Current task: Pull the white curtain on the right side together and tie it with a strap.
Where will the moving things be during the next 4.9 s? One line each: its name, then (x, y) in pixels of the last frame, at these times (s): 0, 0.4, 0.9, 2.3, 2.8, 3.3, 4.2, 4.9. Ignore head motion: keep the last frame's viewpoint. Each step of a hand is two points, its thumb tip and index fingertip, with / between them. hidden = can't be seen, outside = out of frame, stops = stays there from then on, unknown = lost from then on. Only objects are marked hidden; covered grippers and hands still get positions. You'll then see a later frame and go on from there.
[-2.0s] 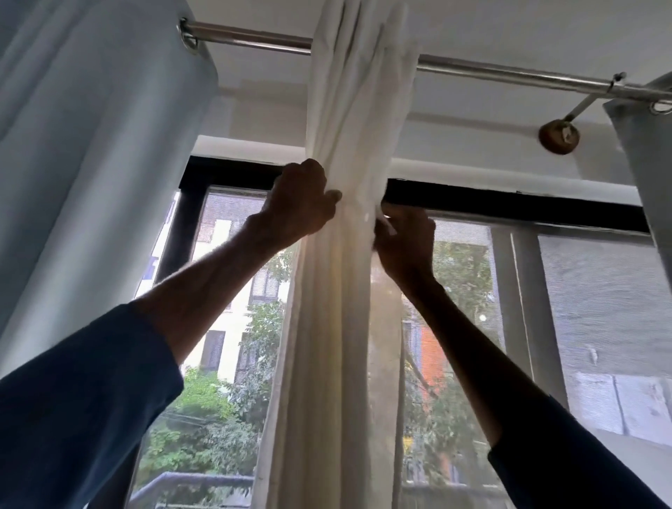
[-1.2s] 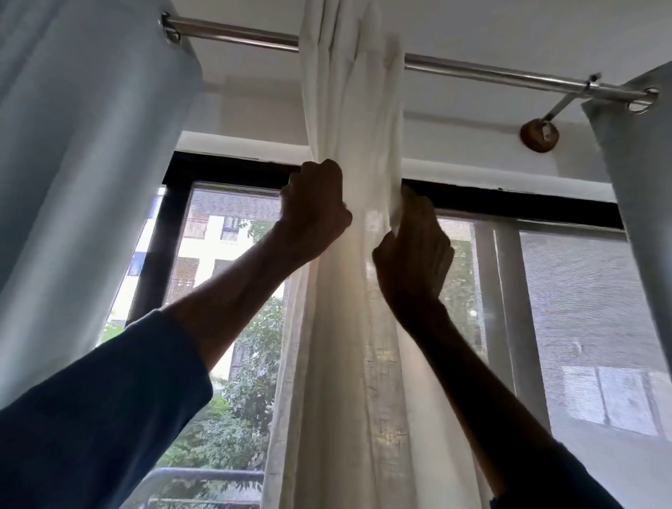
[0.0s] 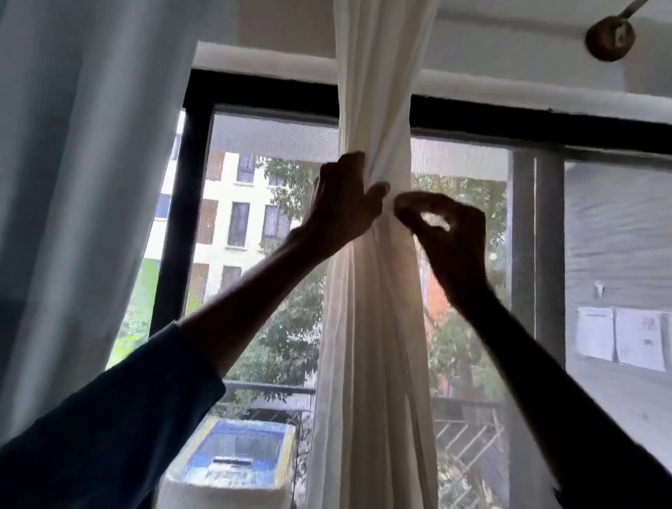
white sheer curtain: (376, 273) (369, 320) (360, 381) outside outside outside outside outside

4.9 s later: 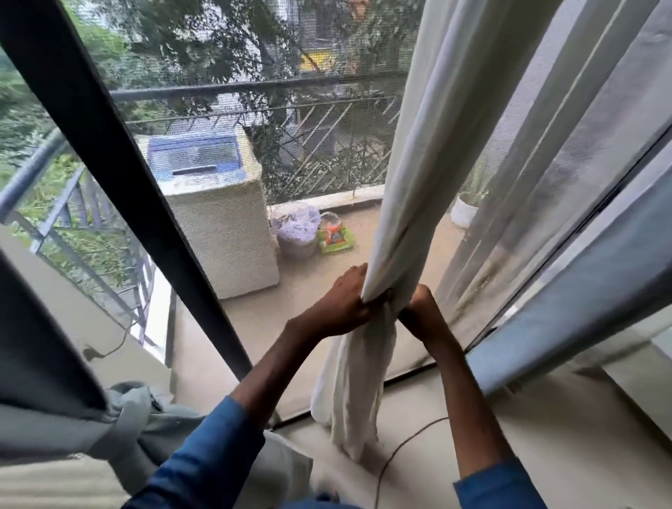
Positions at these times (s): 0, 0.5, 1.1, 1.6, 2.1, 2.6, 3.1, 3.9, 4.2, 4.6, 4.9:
white sheer curtain: (410, 210) (412, 212) (397, 208) (384, 198) (396, 204) (419, 210) (405, 209) (397, 206) (397, 201) (391, 203) (384, 206)
white fabric strap: (393, 302) (397, 294) (378, 309) (391, 316) (393, 314) (377, 349) (382, 311) (380, 306) (365, 311) (358, 332) (384, 314)
left hand: (388, 295)/(379, 282) (389, 282)/(365, 282) (372, 281)/(369, 284) (359, 278)/(355, 279) (378, 301)/(379, 299) (383, 330)/(393, 323) (388, 297)/(369, 301) (385, 284)/(357, 275) (387, 273)/(360, 281) (370, 286)/(360, 286) (375, 278)/(353, 286)
right hand: (380, 299)/(391, 306) (404, 303)/(403, 305) (357, 321)/(371, 303) (388, 311)/(382, 322) (420, 302)/(414, 301) (394, 314)/(396, 308) (399, 299)/(384, 305) (377, 311)/(386, 316) (387, 306)/(394, 302) (361, 327)/(367, 306) (392, 313)/(385, 311)

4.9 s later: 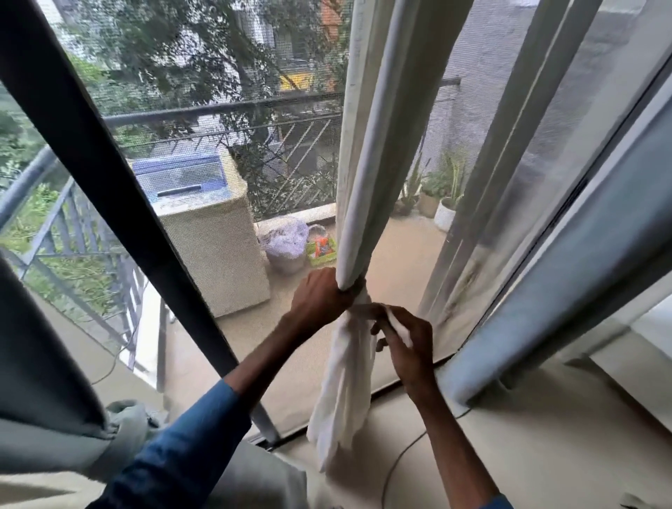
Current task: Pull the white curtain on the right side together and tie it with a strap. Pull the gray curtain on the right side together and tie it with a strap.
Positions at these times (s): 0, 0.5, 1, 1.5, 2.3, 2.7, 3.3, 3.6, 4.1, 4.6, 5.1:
white sheer curtain: (365, 210) (359, 213) (360, 216) (371, 212) (387, 216) (382, 211) (376, 197) (431, 163) (427, 193) hidden hidden
white fabric strap: (373, 313) (356, 297) (360, 297) (367, 284) (366, 312) (367, 311) hidden hidden hidden hidden hidden
gray eyelet curtain: (578, 257) (578, 257) (578, 257) (578, 257) (578, 257) (578, 257) (578, 257) (578, 257) (578, 257) (578, 257) outside
left hand: (362, 279)/(342, 289) (346, 282)/(344, 291) (348, 276)/(344, 293) (348, 285)/(351, 293) (365, 284)/(353, 291) (364, 281)/(349, 291) (378, 263)/(378, 302) (484, 236)/(481, 251) outside outside outside
right hand: (381, 311)/(374, 310) (374, 291)/(378, 280) (379, 302)/(364, 283) (383, 285)/(377, 273) (376, 331)/(373, 308) (378, 327)/(370, 296) (405, 308)/(399, 286) (478, 270)/(476, 257) outside outside outside

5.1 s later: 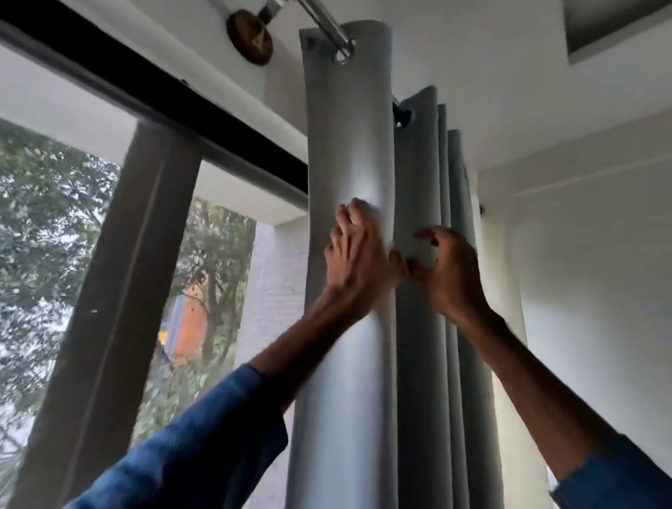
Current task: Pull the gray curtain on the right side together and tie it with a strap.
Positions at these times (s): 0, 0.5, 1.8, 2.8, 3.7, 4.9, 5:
gray eyelet curtain: (394, 304) (420, 252) (409, 254) (401, 268) (392, 281) (394, 287) (387, 287)
left hand: (399, 254)/(364, 211) (382, 175)/(372, 94) (362, 165)/(372, 131) (337, 209)/(343, 181) (337, 218)/(332, 232) (318, 203)/(299, 220) (319, 201)/(301, 216)
right hand: (407, 261)/(418, 237) (407, 207)/(436, 191) (363, 178)/(361, 195) (349, 217)/(369, 238) (350, 233)/(342, 238) (410, 246)/(417, 256) (388, 228)/(390, 239)

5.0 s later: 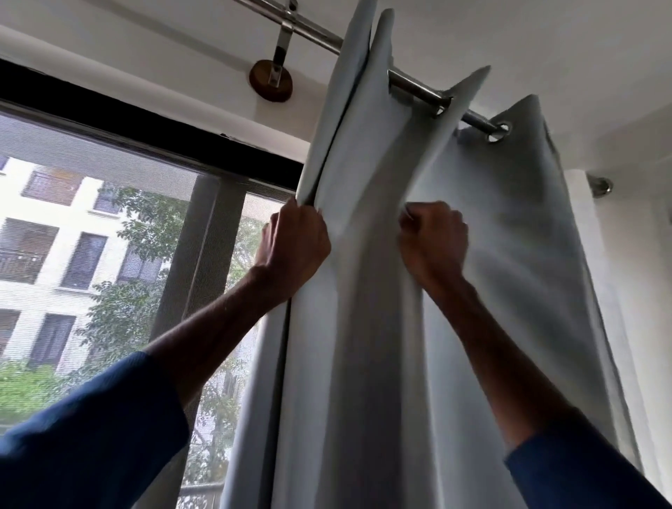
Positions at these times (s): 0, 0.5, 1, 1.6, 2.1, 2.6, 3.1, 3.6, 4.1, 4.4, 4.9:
gray eyelet curtain: (420, 294) (420, 293) (445, 301) (449, 315) (443, 316) (437, 302) (413, 297) (375, 297) (383, 309) (394, 319) (387, 330)
left hand: (320, 209)/(308, 227) (349, 214)/(334, 230) (367, 242)/(360, 237) (362, 251)/(369, 226) (382, 224)/(357, 257) (374, 237)/(361, 250) (376, 238)/(366, 253) (373, 240)/(360, 245) (386, 252)/(361, 281) (383, 290)/(367, 298) (376, 289)/(358, 315)
right hand: (410, 226)/(413, 238) (357, 208)/(367, 227) (377, 229)/(383, 249) (377, 233)/(386, 259) (369, 269)/(362, 282) (477, 255)/(546, 240) (480, 248)/(477, 252) (377, 214)/(372, 216) (390, 254)/(390, 255) (392, 278)/(397, 284) (385, 298)/(389, 309)

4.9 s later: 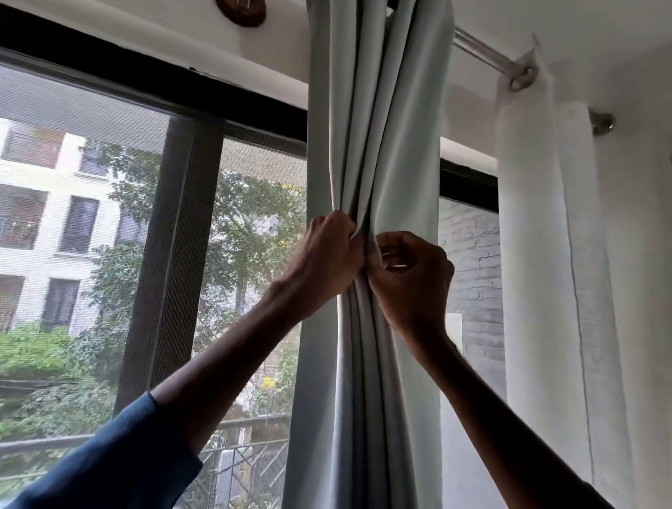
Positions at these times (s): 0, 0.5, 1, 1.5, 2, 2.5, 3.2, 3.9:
gray eyelet curtain: (368, 268) (371, 273) (377, 275) (373, 283) (351, 296) (363, 307) (369, 314) (363, 328)
left hand: (358, 229)/(339, 254) (374, 228)/(353, 252) (370, 250)/(339, 252) (375, 262)/(360, 266) (341, 253)/(335, 269) (377, 260)/(351, 245) (371, 261)/(368, 249) (360, 272)/(336, 249)
right hand: (365, 236)/(369, 247) (395, 257)/(394, 252) (416, 273)/(432, 271) (392, 254)/(392, 255) (351, 297)/(350, 271) (384, 293)/(397, 265) (386, 276)/(357, 280) (374, 291)/(375, 293)

